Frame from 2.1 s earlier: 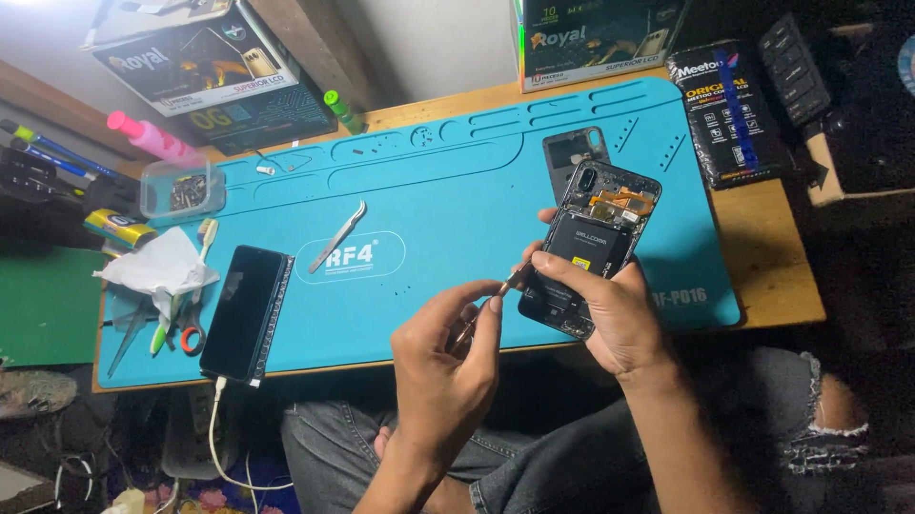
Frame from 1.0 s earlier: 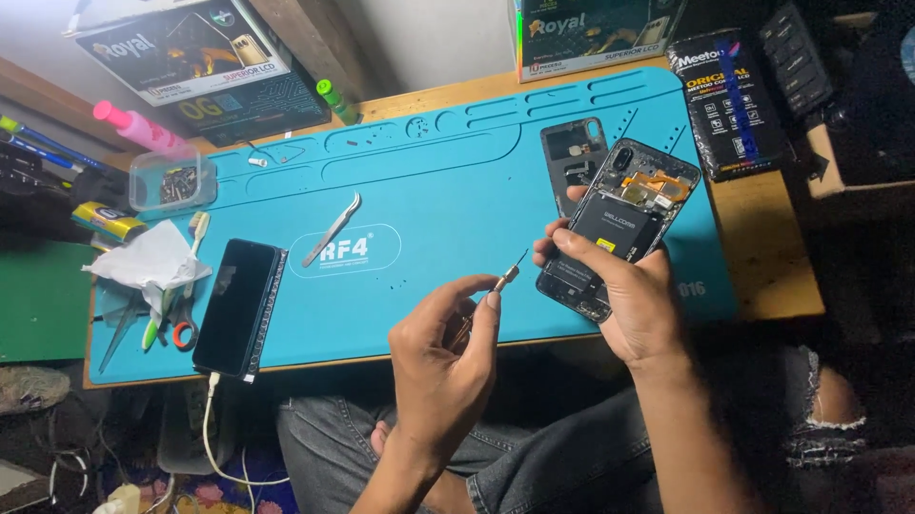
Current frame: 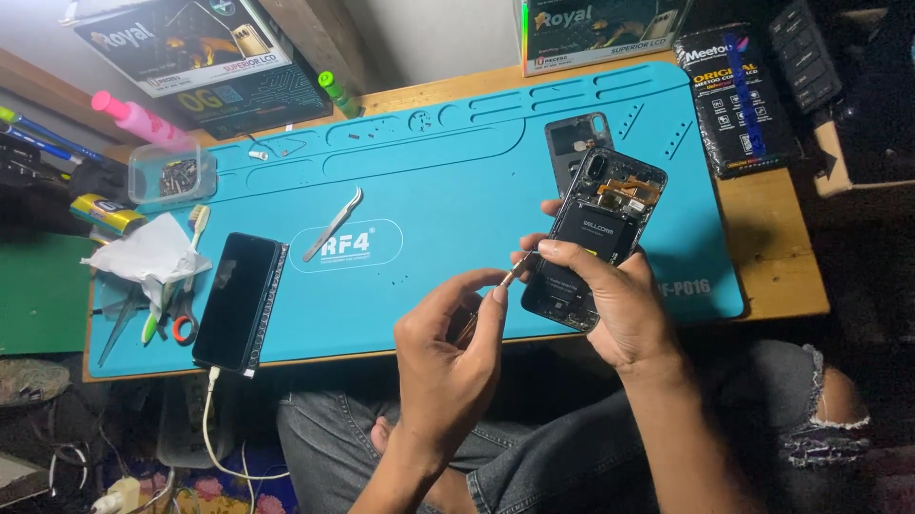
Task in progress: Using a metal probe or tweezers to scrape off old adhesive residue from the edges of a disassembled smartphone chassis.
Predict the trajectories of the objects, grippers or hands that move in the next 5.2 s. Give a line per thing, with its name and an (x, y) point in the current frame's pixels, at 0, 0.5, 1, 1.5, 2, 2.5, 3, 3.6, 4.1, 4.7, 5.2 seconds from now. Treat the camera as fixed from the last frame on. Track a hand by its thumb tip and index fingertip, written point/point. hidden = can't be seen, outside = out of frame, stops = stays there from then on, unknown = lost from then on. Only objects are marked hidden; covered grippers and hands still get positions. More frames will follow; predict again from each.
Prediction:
opened smartphone chassis: (595, 240) (593, 240) (593, 240) (593, 240) (592, 238) (588, 239) (625, 215) (632, 211) stops
precision screwdriver: (492, 297) (491, 297) (493, 299) (490, 298) (490, 296) (486, 297) (510, 325) (533, 330) (542, 330) (547, 326) (556, 324)
left hand: (499, 289)/(513, 283) (497, 291)/(510, 284) (497, 294)/(510, 287) (496, 292)/(510, 285) (495, 291)/(508, 285) (491, 292)/(503, 284) (521, 323)/(532, 318) (546, 327)/(556, 327) (557, 325)/(567, 326) (575, 314)/(550, 304) (590, 321)/(562, 270)
right hand: (546, 247)/(545, 210) (545, 247)/(545, 208) (544, 247)/(545, 208) (543, 248)/(543, 209) (542, 249)/(544, 208) (539, 249)/(538, 209) (713, 192)/(585, 165) (720, 195)/(589, 161) (716, 201)/(583, 163) (707, 218)/(580, 169) (712, 219)/(586, 168)

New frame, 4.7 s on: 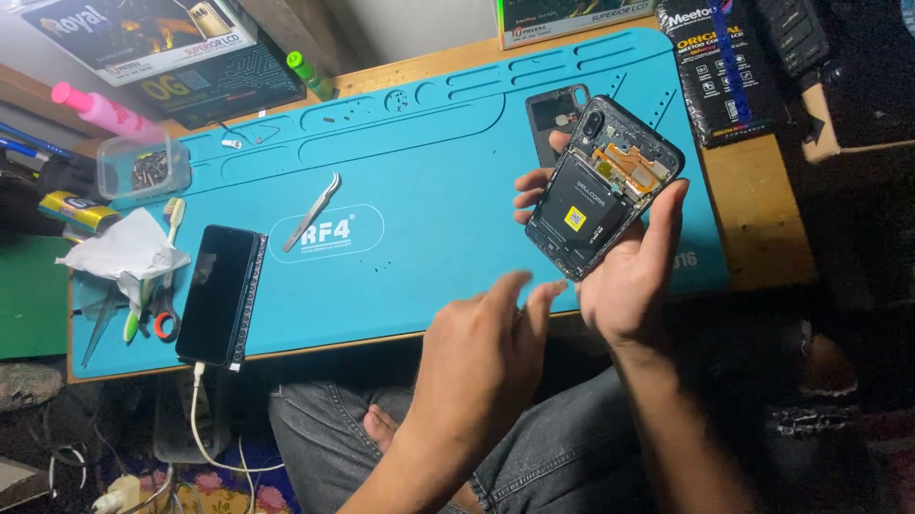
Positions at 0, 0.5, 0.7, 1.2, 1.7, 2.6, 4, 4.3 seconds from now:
opened smartphone chassis: (603, 188) (611, 187) (621, 184) (630, 184) (639, 180) (596, 208) stops
precision screwdriver: (528, 307) (536, 304) (541, 304) (547, 304) (555, 296) (484, 277) (478, 284) (476, 286)
left hand: (555, 293)/(531, 285) (570, 301)/(542, 250) (552, 312)/(555, 290) (567, 303)/(557, 299) (567, 293)/(556, 321) (498, 271)/(497, 257) (501, 273)/(501, 266) (497, 276)/(498, 273)
right hand: (684, 188)/(556, 144) (689, 189)/(562, 142) (705, 186)/(576, 138) (717, 190)/(585, 135) (731, 185)/(593, 130) (534, 219)/(543, 170) (536, 227)/(547, 169) (531, 228)/(541, 172)

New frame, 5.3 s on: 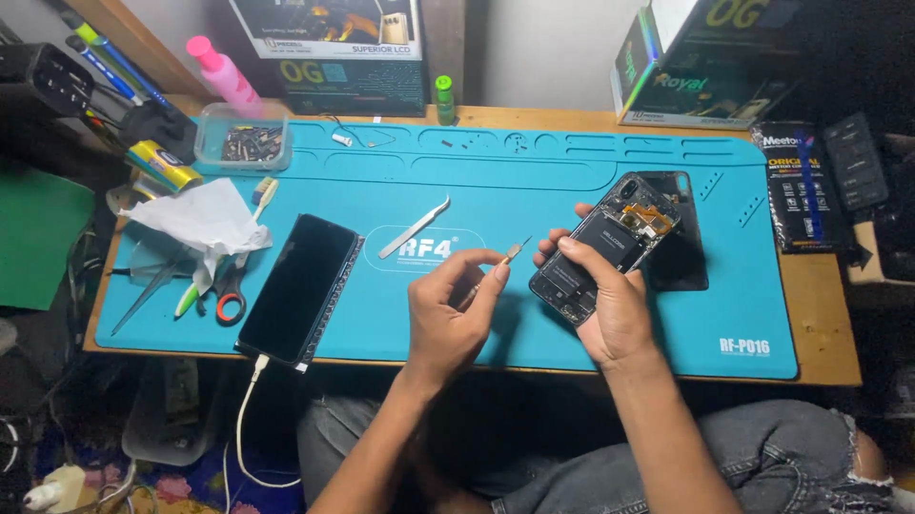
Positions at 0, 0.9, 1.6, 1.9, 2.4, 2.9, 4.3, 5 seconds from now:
opened smartphone chassis: (603, 250) (576, 259) (584, 269) (584, 269) (583, 275) (583, 274) (606, 257) (607, 256)
precision screwdriver: (490, 274) (473, 260) (483, 268) (483, 267) (483, 266) (484, 266) (506, 287) (506, 285)
left hand: (506, 268)/(507, 266) (497, 280)/(500, 276) (503, 282)/(510, 280) (504, 281)/(509, 280) (504, 285)/(506, 289) (502, 285)/(508, 287) (515, 284)/(522, 282) (515, 280)/(522, 278)
right hand: (560, 242)/(576, 210) (522, 271)/(542, 230) (516, 276)/(538, 238) (516, 275)/(535, 239) (513, 280)/(529, 246) (512, 278)/(532, 243) (557, 255)/(583, 216) (558, 254)/(578, 220)

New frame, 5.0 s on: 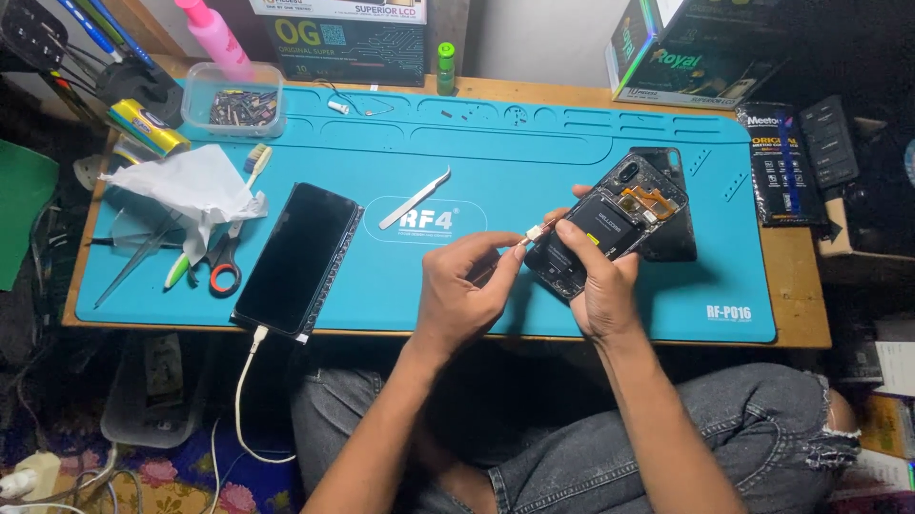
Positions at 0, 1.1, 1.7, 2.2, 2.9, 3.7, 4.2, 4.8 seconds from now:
opened smartphone chassis: (605, 226) (620, 218) (620, 218) (620, 218) (855, 245) (796, 246) (660, 277) (591, 250)
precision screwdriver: (509, 253) (491, 271) (497, 277) (498, 275) (569, 257) (520, 220) (533, 187) (533, 187)
curved silver tweezers: (416, 200) (416, 200) (416, 200) (416, 200) (416, 200) (416, 200) (441, 201) (424, 226)
left hand: (518, 247)/(525, 246) (501, 266)/(511, 258) (504, 271)/(517, 268) (501, 271)/(513, 269) (622, 248)/(617, 245) (589, 219)/(626, 185) (446, 200)/(441, 200) (474, 246)/(434, 226)
right hand: (557, 224)/(576, 191) (606, 214)/(606, 178) (610, 212)/(599, 179) (610, 213)/(605, 178) (860, 233)/(853, 198) (882, 235)/(763, 198) (656, 241)/(633, 257) (574, 254)/(583, 246)

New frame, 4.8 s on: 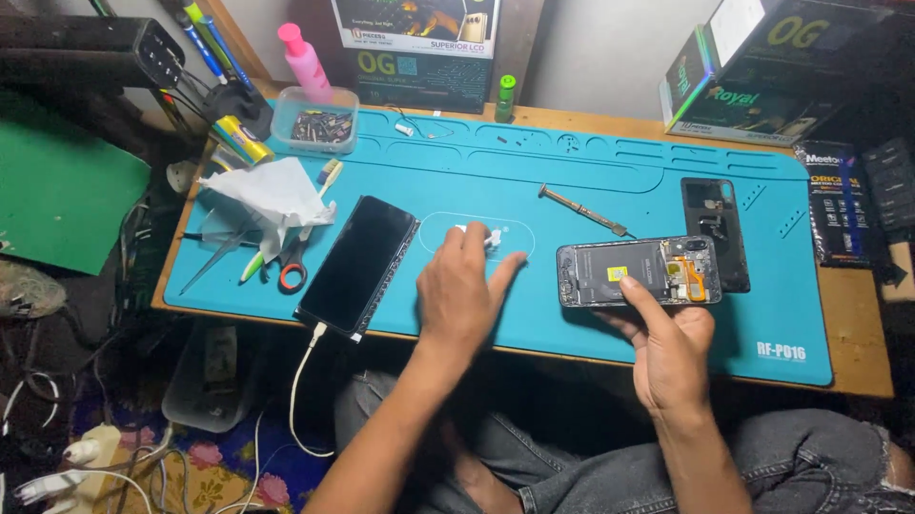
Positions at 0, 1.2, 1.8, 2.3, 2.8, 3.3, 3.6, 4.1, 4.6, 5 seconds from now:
opened smartphone chassis: (639, 273) (624, 267) (616, 262) (615, 267) (616, 272) (619, 271) (618, 271) (619, 273) stops
curved silver tweezers: (475, 240) (503, 278) (508, 279) (512, 277) (513, 277) (513, 276) (514, 278) (515, 278) (496, 260) (370, 177)
left hand: (523, 261)/(485, 239) (551, 275)/(543, 256) (531, 269)/(528, 270) (533, 273)/(536, 258) (530, 273)/(538, 263) (531, 273)/(537, 260) (532, 275)/(540, 263) (533, 277)/(539, 264) (503, 266)/(506, 245) (356, 178)/(384, 157)
right hand: (621, 275)/(631, 268) (604, 276)/(614, 252) (568, 254)/(598, 220) (581, 256)/(609, 222) (569, 262)/(596, 232) (580, 259)/(608, 230) (574, 260)/(600, 227) (579, 260)/(606, 227) (587, 257)/(619, 228) (591, 258)/(619, 226)

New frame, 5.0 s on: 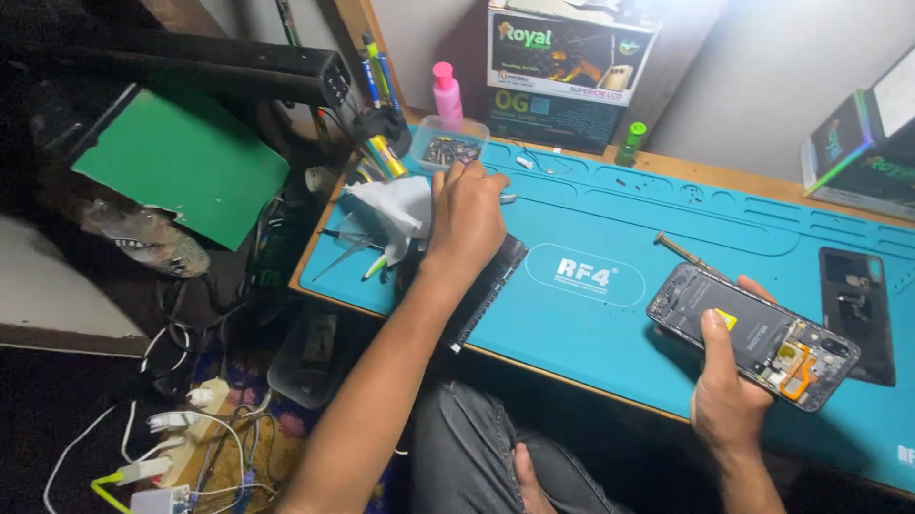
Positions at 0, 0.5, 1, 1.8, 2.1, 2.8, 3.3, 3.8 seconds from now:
opened smartphone chassis: (753, 336) (741, 334) (742, 335) (744, 339) (746, 339) (742, 333) (734, 326) (734, 327)
straight metal tweezers: (345, 254) (335, 253) (350, 262) (622, 335) (628, 332) (629, 323) (617, 318) (613, 328)
left hand: (478, 200)/(506, 184) (345, 259)/(357, 240) (359, 265)/(367, 255) (629, 338)/(628, 339) (632, 332)/(639, 329) (633, 329)/(634, 318) (622, 326)/(629, 320) (614, 337)/(628, 324)
right hand: (713, 313)/(750, 284) (708, 311)/(739, 280) (704, 314)/(733, 284) (701, 320)/(733, 294) (706, 316)/(737, 292) (704, 310)/(728, 279) (695, 310)/(716, 276) (676, 316)/(698, 285)

